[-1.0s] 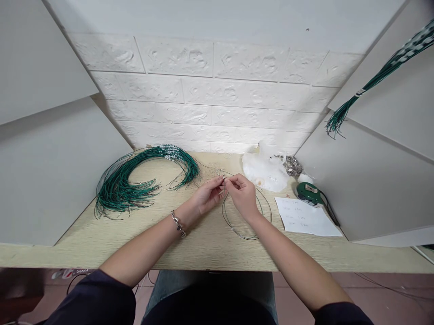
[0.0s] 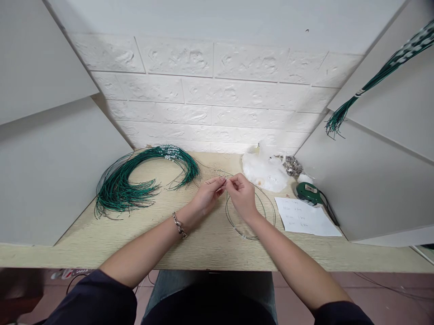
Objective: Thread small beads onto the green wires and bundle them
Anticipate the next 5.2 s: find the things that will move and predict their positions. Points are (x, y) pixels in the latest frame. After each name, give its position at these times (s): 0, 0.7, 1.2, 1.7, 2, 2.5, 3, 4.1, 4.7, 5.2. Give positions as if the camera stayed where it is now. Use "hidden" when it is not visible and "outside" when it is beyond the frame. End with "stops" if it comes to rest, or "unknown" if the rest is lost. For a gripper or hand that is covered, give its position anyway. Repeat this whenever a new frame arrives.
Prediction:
looped green wire strands with white beads: (250, 237) (250, 237) (249, 237) (246, 237) (257, 233) (257, 233) (256, 231) (255, 235) (254, 237) (252, 239)

